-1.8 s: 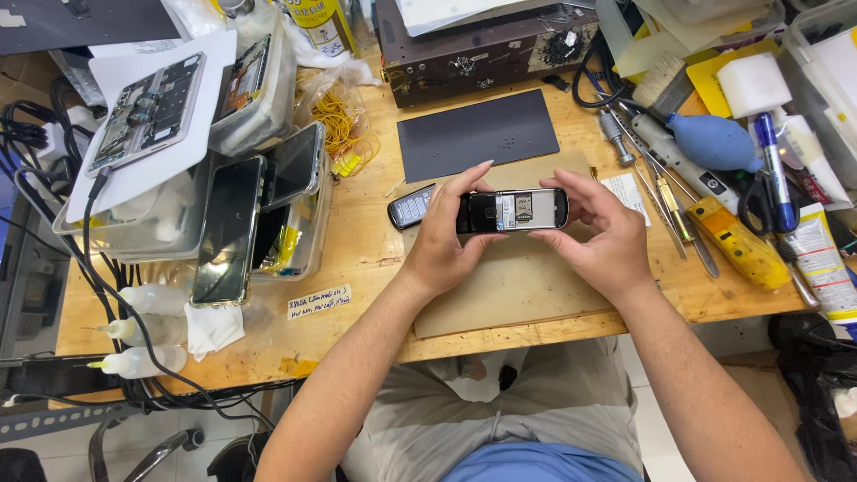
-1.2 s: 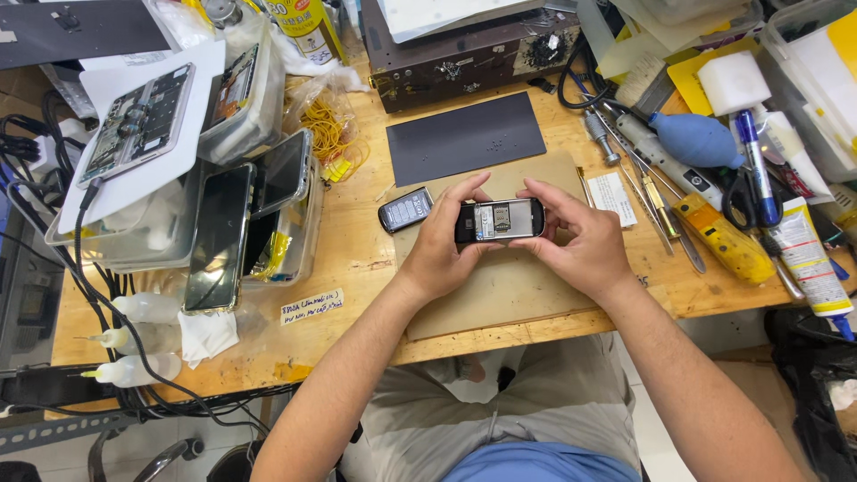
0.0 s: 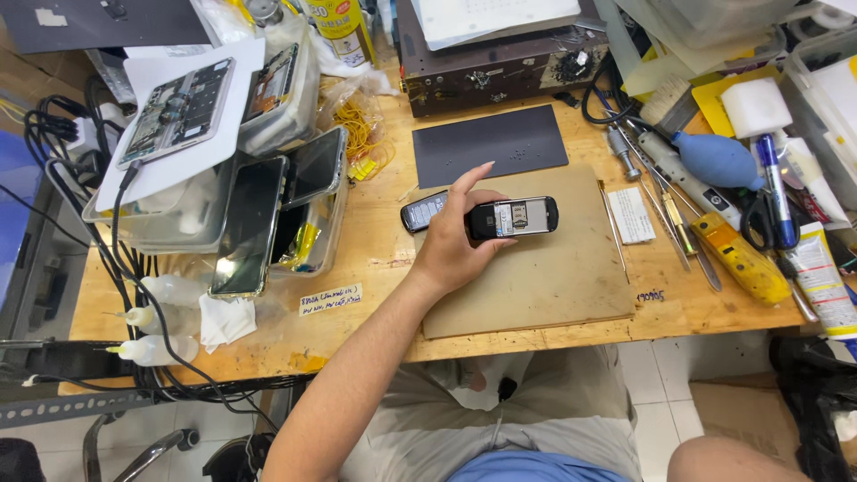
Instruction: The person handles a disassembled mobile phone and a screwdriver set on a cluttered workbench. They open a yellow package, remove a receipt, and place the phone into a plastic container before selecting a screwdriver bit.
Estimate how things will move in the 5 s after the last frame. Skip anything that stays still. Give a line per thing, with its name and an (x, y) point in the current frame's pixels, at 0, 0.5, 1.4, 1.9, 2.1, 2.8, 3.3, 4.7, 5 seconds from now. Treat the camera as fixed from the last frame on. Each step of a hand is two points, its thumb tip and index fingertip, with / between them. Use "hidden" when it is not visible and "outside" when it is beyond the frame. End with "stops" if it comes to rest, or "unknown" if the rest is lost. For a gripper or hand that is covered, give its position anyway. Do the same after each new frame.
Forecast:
black mobile phone with open back: (513, 218) (517, 228) (520, 231) (523, 233) (522, 234) (527, 239) (526, 238) (565, 215) (565, 215)
white rectangular sheet: (838, 96) (838, 96) (838, 96) (838, 96) (838, 96) (838, 96) (813, 101) outside outside
left hand: (513, 247)/(488, 173) (515, 259)/(500, 181) (510, 259)/(509, 194) (513, 260)/(507, 194) (513, 261)/(507, 196) (518, 265)/(510, 199) (515, 264)/(509, 200) (771, 179)/(762, 173) outside

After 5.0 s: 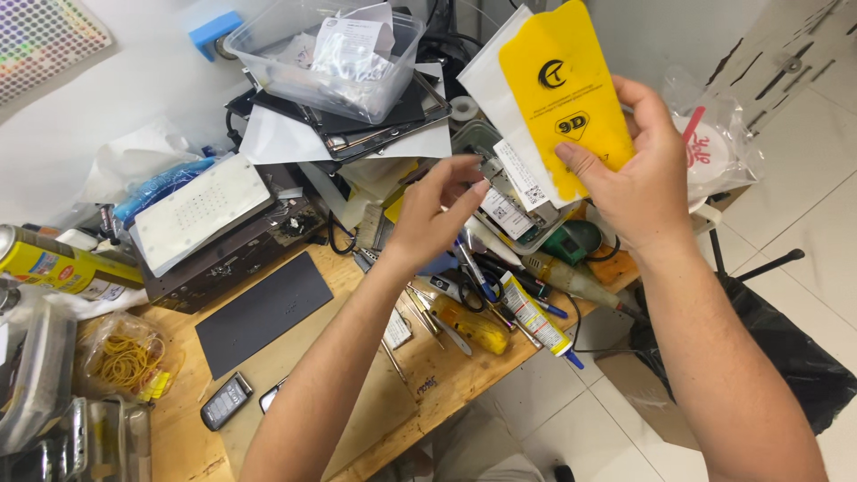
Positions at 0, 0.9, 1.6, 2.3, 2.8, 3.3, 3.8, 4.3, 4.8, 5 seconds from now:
yellow 9D package with receipts: (566, 103) (381, 197) (434, 259) (430, 261) (414, 267) (408, 268) (399, 272) (392, 274) (403, 276) (470, 228)
white rectangular sheet: (493, 91) (301, 191) (381, 239) (379, 247) (363, 253) (360, 249) (350, 251) (344, 255) (355, 262) (421, 197)
slim gray screwdriver handle: hidden hidden (524, 147) hidden hidden hidden hidden hidden (546, 92) (632, 101)
left hand: (482, 191)/(483, 169) (393, 211)/(346, 201) (430, 261)/(362, 240) (429, 268)/(392, 233) (415, 274)/(378, 240) (411, 274)/(378, 241) (403, 276)/(372, 245) (398, 278)/(368, 249) (412, 283)/(334, 247) (472, 243)/(395, 184)
right hand: (560, 150)/(597, 96) (527, 218)/(540, 217) (546, 178)/(546, 175) (507, 178)/(507, 176) (514, 178)/(518, 179) (520, 181)/(522, 184) (522, 184)/(528, 183) (518, 186)/(525, 183) (542, 130)/(550, 125) (615, 124)/(621, 126)

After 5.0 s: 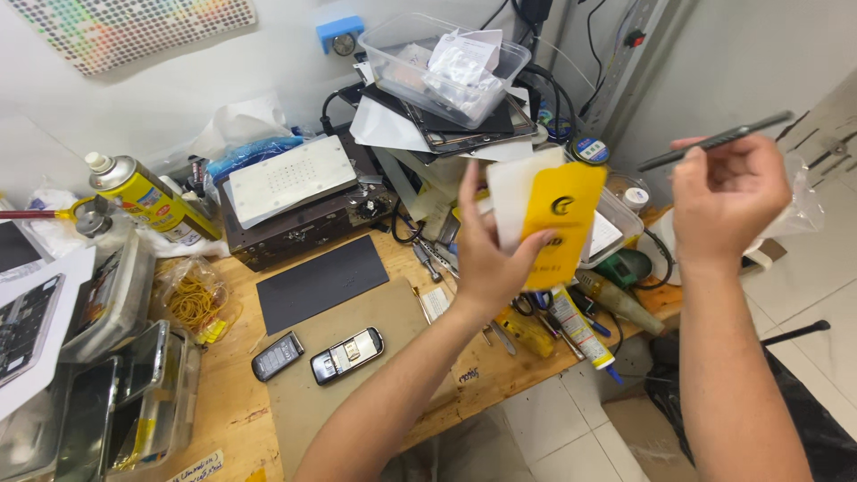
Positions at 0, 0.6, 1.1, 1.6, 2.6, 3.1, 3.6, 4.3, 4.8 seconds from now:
yellow 9D package with receipts: (558, 224) (614, 188) (622, 164) (682, 185) (785, 246) (680, 207) (572, 202) (549, 210) (549, 210)
white rectangular sheet: (510, 194) (604, 144) (578, 123) (652, 130) (602, 206) (572, 207) (530, 183) stops
slim gray screwdriver handle: (716, 141) (766, 250) (711, 233) (756, 254) (831, 351) (744, 268) (621, 185) (554, 224) (461, 300)
left hand: (551, 241)/(487, 180) (614, 193)/(614, 151) (618, 170)/(618, 158) (637, 157)/(642, 156) (573, 205)/(569, 217) (550, 199)/(521, 186) (507, 253)/(488, 234) (490, 282)/(493, 259) (435, 298)/(436, 288)
right hand: (696, 159)/(703, 160) (748, 265)/(763, 272) (654, 238)/(701, 222) (699, 223)/(705, 233) (789, 308)/(786, 327) (717, 257)/(714, 256) (607, 203)/(625, 204) (568, 233)/(567, 234) (477, 316)/(483, 294)

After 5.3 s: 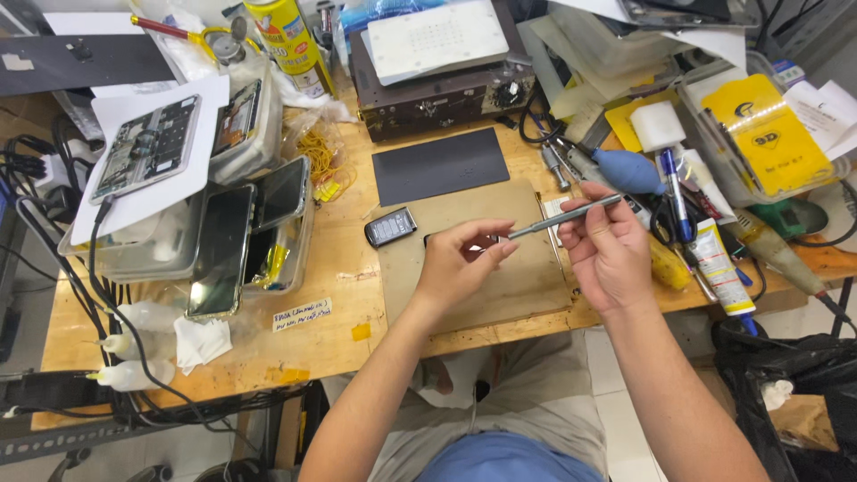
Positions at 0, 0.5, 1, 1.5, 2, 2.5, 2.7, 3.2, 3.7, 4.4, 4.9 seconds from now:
black mobile phone with open back: (431, 241) (431, 241) (461, 246) (464, 234) (455, 228) stops
small phone battery with black cover: (390, 228) (390, 228) (390, 228) (390, 228) (390, 228) (389, 228) (387, 228) (378, 258) stops
slim gray screwdriver handle: (562, 217) (536, 224) (500, 165) (522, 161) (518, 199) (477, 248) (464, 246) (445, 260) hidden hidden hidden
left hand: (515, 254)/(512, 232) (444, 288)/(441, 294) (459, 269)/(450, 222) (459, 262)/(441, 236) (445, 258)/(425, 197) (399, 250)/(384, 198) (405, 245)/(381, 191) (446, 429)/(443, 420) (315, 418)/(314, 409) (260, 448)/(253, 446) (254, 447)/(253, 446)
right hand: (594, 215)/(589, 200) (541, 216)/(530, 199) (534, 130)/(484, 143) (548, 131)/(526, 135) (538, 187)/(528, 189) (499, 258)/(494, 252) (486, 251)/(483, 245) (473, 269)/(468, 258) (320, 439)/(299, 440) (284, 455)/(277, 443) (302, 457)/(294, 445)

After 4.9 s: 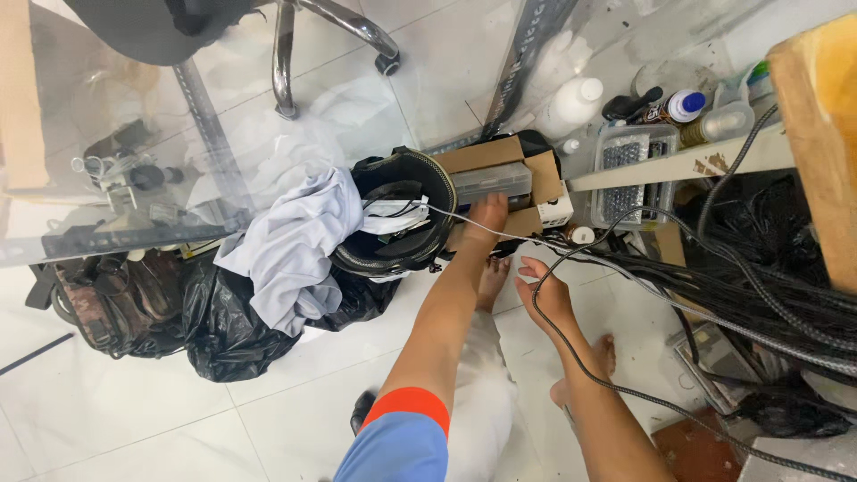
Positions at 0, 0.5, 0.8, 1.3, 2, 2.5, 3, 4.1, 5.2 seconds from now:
gray metal screwdriver case sleeve: hidden (499, 298) outside hidden hidden hidden hidden hidden hidden
left hand: (501, 200)/(503, 200) (480, 290)/(473, 276) (534, 405)/(507, 344) outside outside outside outside outside outside
right hand: (516, 282)/(522, 260) (500, 301)/(505, 278) (595, 452)/(596, 426) outside outside outside outside outside outside

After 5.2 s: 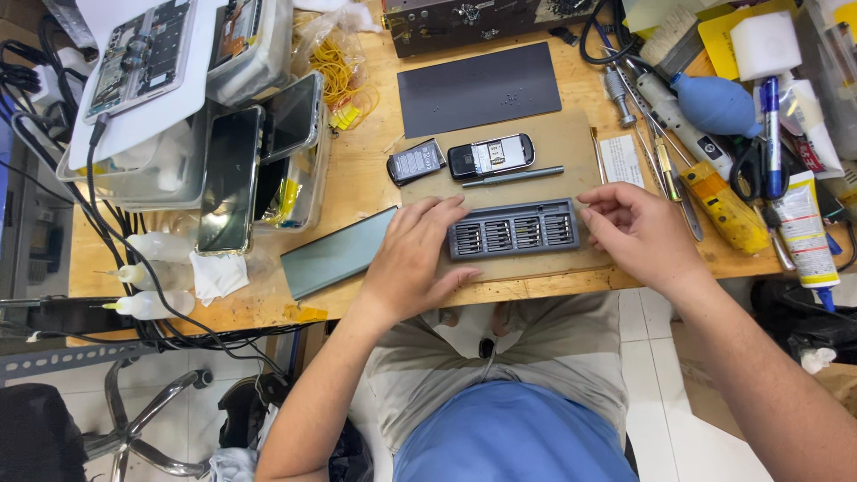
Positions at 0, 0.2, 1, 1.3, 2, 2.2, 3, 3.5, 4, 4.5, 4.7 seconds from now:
slim gray screwdriver handle: (513, 177) (513, 177) (513, 177) (511, 177) (554, 185) stops
gray metal screwdriver case sleeve: (341, 253) (341, 253) (341, 253) (341, 253) (341, 253) (341, 253) (375, 250) (349, 259) (337, 266) (336, 276) (335, 276)
gray screwdriver bit tray: (513, 229) (508, 230) (498, 232) (496, 231) (500, 230) (499, 231) (499, 236) (493, 234) (487, 243) stops
left hand: (475, 278)/(467, 217) (475, 271)/(462, 233) (466, 270)/(446, 241) (464, 273)/(448, 227) (460, 271)/(440, 221) (459, 271)/(441, 216) (391, 290)/(370, 221) (373, 287)/(361, 234) (378, 290)/(362, 242) (382, 296)/(368, 246) (383, 297)/(368, 248)
right hand: (590, 224)/(585, 205) (591, 228)/(589, 207) (577, 233)/(571, 218) (570, 193)/(568, 176) (593, 201)/(602, 192) (595, 202)/(601, 192) (849, 157)/outside (502, 267)/(488, 206) (494, 277)/(476, 219) stops

